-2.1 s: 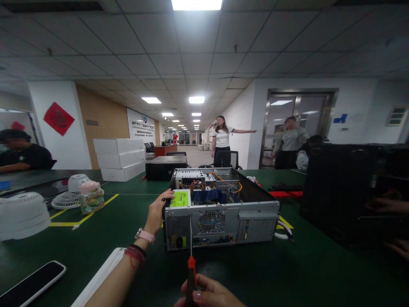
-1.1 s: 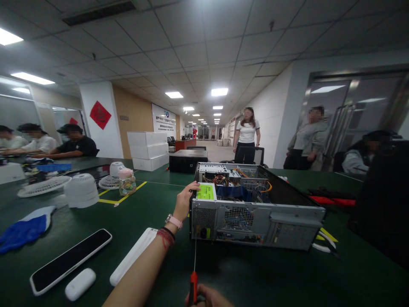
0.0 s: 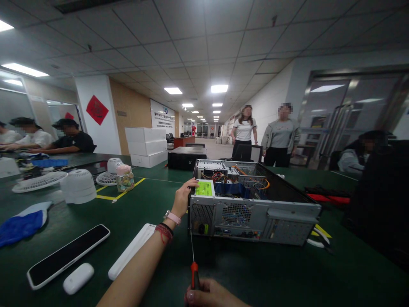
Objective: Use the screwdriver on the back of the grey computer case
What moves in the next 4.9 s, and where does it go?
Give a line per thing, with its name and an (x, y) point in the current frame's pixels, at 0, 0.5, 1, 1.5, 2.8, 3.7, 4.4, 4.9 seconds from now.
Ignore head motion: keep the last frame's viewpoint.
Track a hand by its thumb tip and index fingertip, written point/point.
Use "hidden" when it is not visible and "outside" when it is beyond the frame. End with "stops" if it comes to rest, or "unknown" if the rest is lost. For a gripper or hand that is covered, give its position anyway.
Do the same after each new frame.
right hand: (189, 296)/(188, 297) (198, 292)/(186, 295) (193, 287)/(189, 306) (196, 296)/(180, 297) (192, 300)/(184, 296) (194, 286)/(192, 290) (194, 295)/(192, 288) (197, 296)/(185, 289)

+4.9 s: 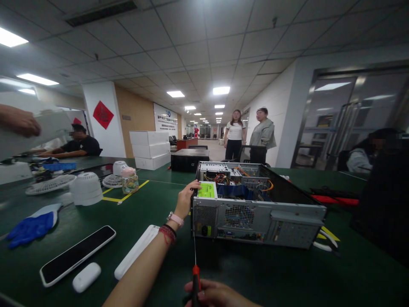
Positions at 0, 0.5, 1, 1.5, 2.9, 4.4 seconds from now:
red and black screwdriver: (196, 273) (199, 272) (198, 272) (198, 273) (197, 270) (230, 281)
right hand: (200, 298)/(188, 290) (198, 295)/(198, 291) (198, 293)/(197, 289) (200, 296)/(195, 290) (200, 290)/(194, 295) (232, 298)/(230, 294)

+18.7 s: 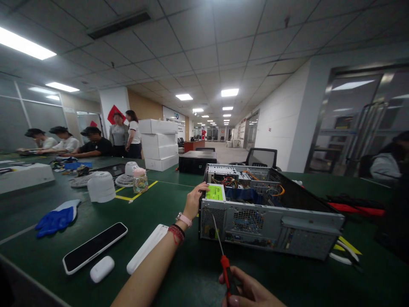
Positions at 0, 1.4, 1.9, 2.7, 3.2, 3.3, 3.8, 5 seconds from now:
red and black screwdriver: (226, 264) (211, 253) (210, 250) (210, 249) (211, 249) (210, 248) (208, 248) (217, 251)
right hand: (227, 294)/(216, 279) (208, 275)/(203, 268) (207, 276)/(203, 266) (211, 277)/(208, 271) (212, 276)/(206, 275) (213, 276)/(204, 273) (215, 279)/(201, 271) (217, 270)/(211, 269)

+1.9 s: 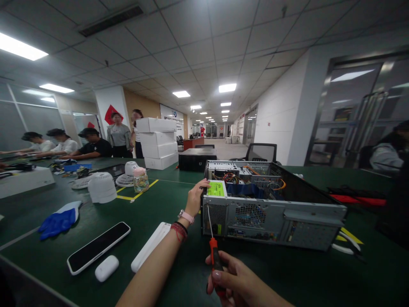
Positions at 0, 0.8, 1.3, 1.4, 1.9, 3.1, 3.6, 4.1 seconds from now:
right hand: (212, 271)/(207, 262) (215, 272)/(212, 266) (216, 272)/(211, 270) (218, 271)/(209, 269) (220, 274)/(206, 267) (221, 265)/(215, 265) (230, 273)/(206, 262) (222, 277)/(207, 261)

